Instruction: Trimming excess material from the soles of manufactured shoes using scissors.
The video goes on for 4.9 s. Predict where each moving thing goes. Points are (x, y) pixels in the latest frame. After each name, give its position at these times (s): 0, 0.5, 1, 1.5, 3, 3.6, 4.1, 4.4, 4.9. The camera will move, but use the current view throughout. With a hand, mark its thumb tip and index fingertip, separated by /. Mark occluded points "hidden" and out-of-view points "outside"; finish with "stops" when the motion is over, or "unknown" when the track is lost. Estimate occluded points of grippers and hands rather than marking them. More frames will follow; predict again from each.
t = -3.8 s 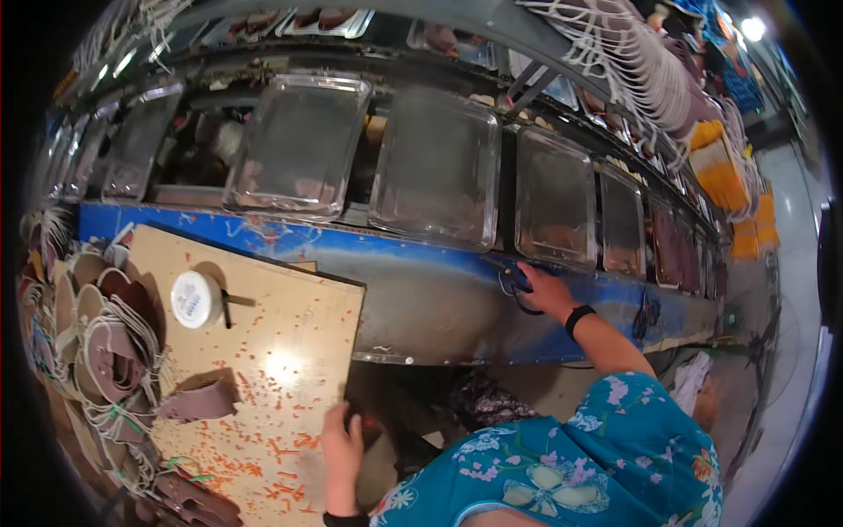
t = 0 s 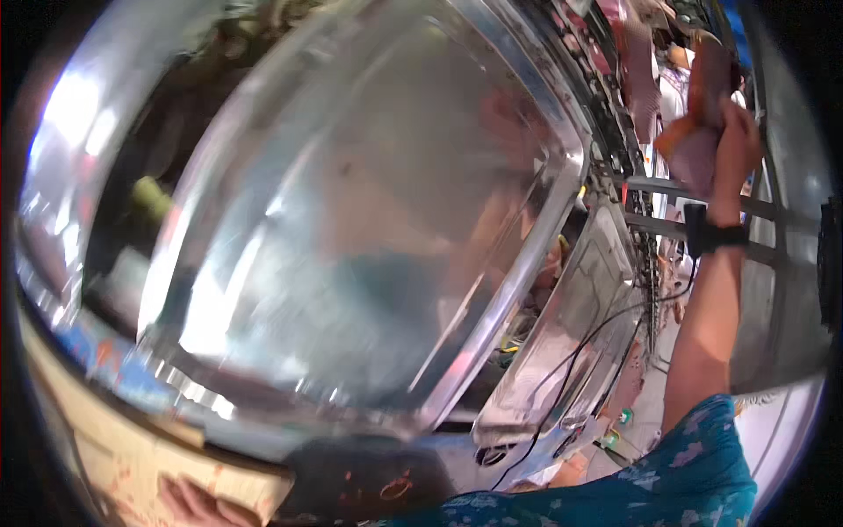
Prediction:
black-handled scissors: (494, 455) (499, 447) (503, 441) (506, 437) hidden hidden outside outside hidden
pair of mauve shoes with orange soles: (698, 121) outside outside outside outside outside outside outside outside
left hand: (221, 507)/(183, 488) outside outside outside outside outside outside outside outside
right hand: (722, 97)/(722, 95) outside outside (505, 417)/(517, 399) outside outside outside outside outside

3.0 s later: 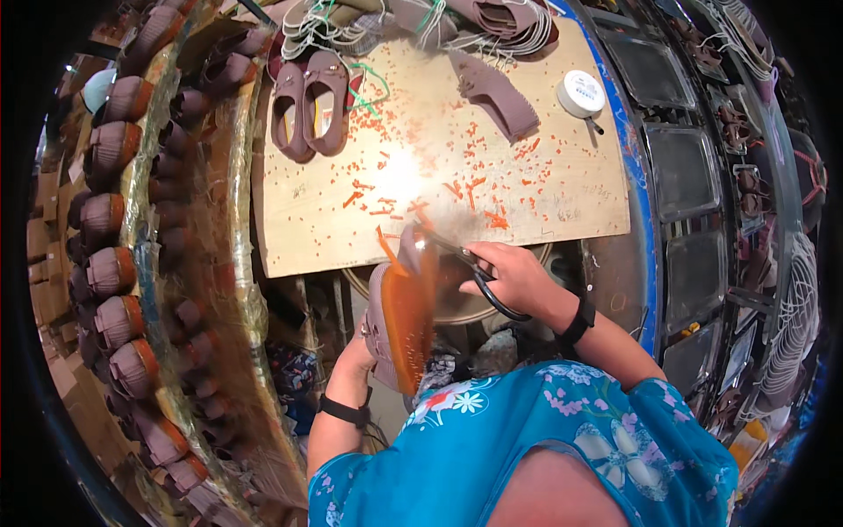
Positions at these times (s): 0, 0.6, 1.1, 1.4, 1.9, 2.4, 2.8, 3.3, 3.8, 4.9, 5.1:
black-handled scissors: (472, 263) (487, 296) (489, 312) (491, 314) (452, 319) (478, 281) (663, 326) (678, 417) (706, 359) (462, 232) (525, 236)
pair of mauve shoes with orange soles: (403, 310) (421, 319) (379, 288) (381, 281) (359, 281) (203, 159) hidden hidden hidden (206, 163) (206, 163)
pair of mauve shoes with orange soles: hidden hidden hidden hidden hidden hidden (698, 402) (678, 404) (697, 354) (411, 224) (410, 228)
left hand: (408, 317)/(413, 290) (421, 311)/(427, 297) (393, 302)/(401, 287) (387, 287)/(393, 272) (348, 269)/(346, 253) (192, 178)/(194, 173) (409, 230)/(411, 223) (522, 282)/(518, 277) (571, 282)/(573, 271) (443, 240)/(417, 238) (419, 234)/(413, 243)
right hand: (467, 289)/(471, 254) (478, 315)/(477, 281) (494, 336)/(491, 303) (492, 337)/(489, 304) (461, 343)/(454, 313) (471, 308)/(484, 281) (651, 325)/(665, 321) (667, 426)/(673, 431) (681, 366)/(696, 358) (458, 252)/(466, 221) (511, 253)/(519, 230)

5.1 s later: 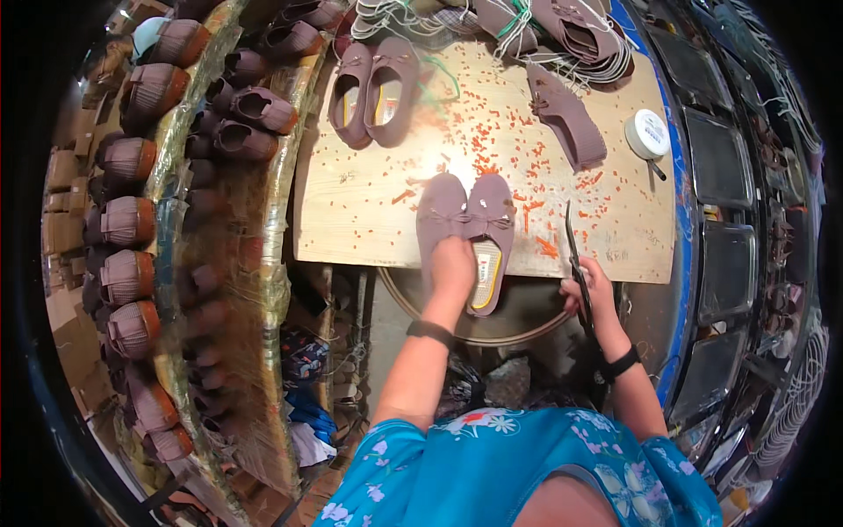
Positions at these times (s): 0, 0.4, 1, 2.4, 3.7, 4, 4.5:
black-handled scissors: (577, 267) (525, 297) (512, 318) (497, 347) (486, 322) (651, 355) (716, 442)
pair of mauve shoes with orange soles: (466, 237) (415, 299) (447, 331) (407, 298) hidden hidden hidden
left hand: (467, 243)/(458, 252) (415, 285)/(431, 275) (429, 317)/(445, 316) (402, 286)/(421, 274) (247, 128)/(235, 122) (475, 271)/(479, 266) (586, 302)/(571, 305)
right hand: (559, 282)/(569, 259) (516, 323)/(518, 281) (502, 339)/(505, 297) (505, 371)/(503, 337) (473, 330)/(486, 310) (640, 363)/(655, 344) (720, 431)/(725, 434)

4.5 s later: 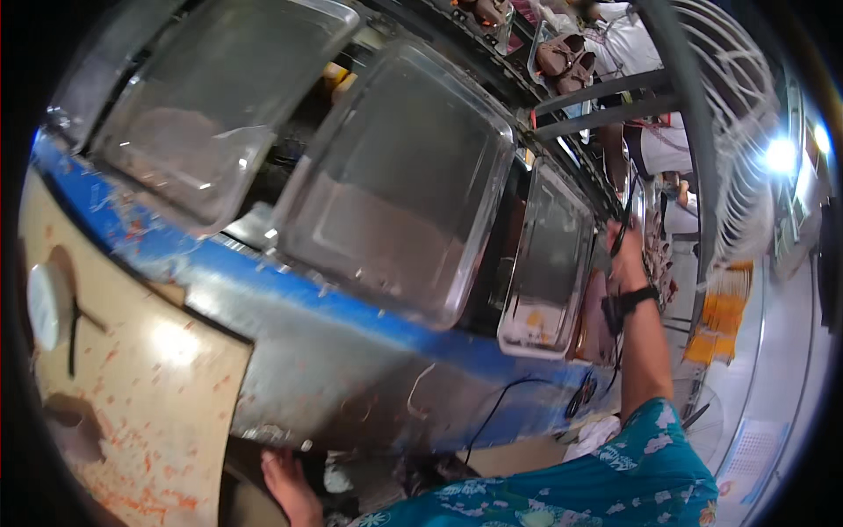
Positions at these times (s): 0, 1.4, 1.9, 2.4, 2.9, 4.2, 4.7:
black-handled scissors: (619, 235) hidden (569, 352) outside outside outside outside
pair of mauve shoes with orange soles: hidden (621, 143) (518, 326) outside (150, 513) outside outside
left hand: (262, 458)/(271, 443) (275, 416)/(277, 418) (298, 460)/(287, 438) outside (158, 518)/(162, 518) outside outside
right hand: (610, 222)/(620, 211) (649, 129)/(642, 130) (558, 333)/(563, 315) outside outside outside outside

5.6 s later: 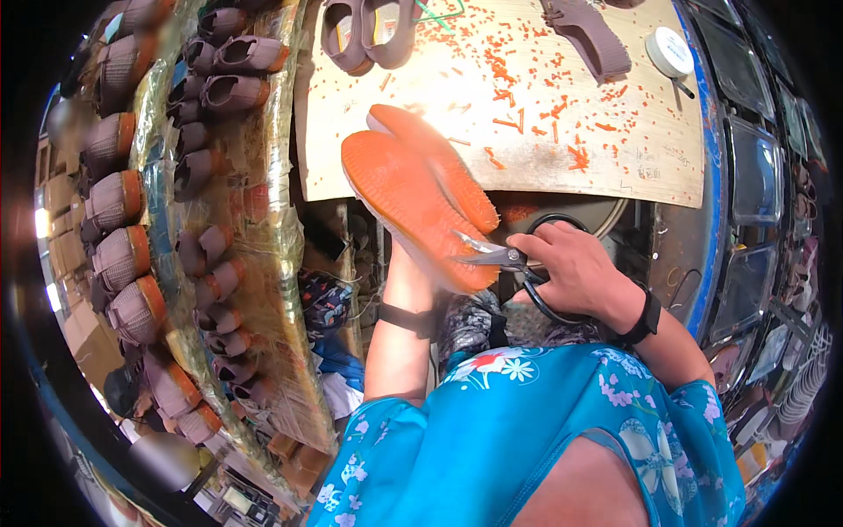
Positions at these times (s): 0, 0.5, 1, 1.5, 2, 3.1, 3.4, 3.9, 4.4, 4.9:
black-handled scissors: (516, 260) (524, 249) (523, 245) (711, 343) (711, 372) (607, 141) (575, 112) (616, 214) (568, 222) (568, 254)
pair of mauve shoes with orange soles: (419, 198) (392, 201) (235, 157) hidden hidden (236, 143) stops
pair of mauve shoes with orange soles: hidden hidden hidden (742, 360) (724, 349) (540, 113) (522, 112) (493, 166) (483, 242) (467, 256)
left hand: (427, 188)/(436, 179) (381, 192)/(380, 181) (208, 159)/(206, 160) (539, 219)/(540, 208) (614, 268)/(618, 257) (524, 136)/(521, 126) (535, 125)/(509, 121) (468, 172)/(476, 163) (455, 228)/(474, 224) (444, 232)/(465, 229)
right hand: (521, 297)/(520, 246) (514, 269)/(512, 232) (514, 265)/(514, 232) (716, 329)/(724, 326) (704, 376)/(713, 379) (592, 147)/(606, 115) (586, 126)/(582, 95) (598, 220)/(596, 190) (556, 244)/(563, 209) (554, 282)/(566, 242)

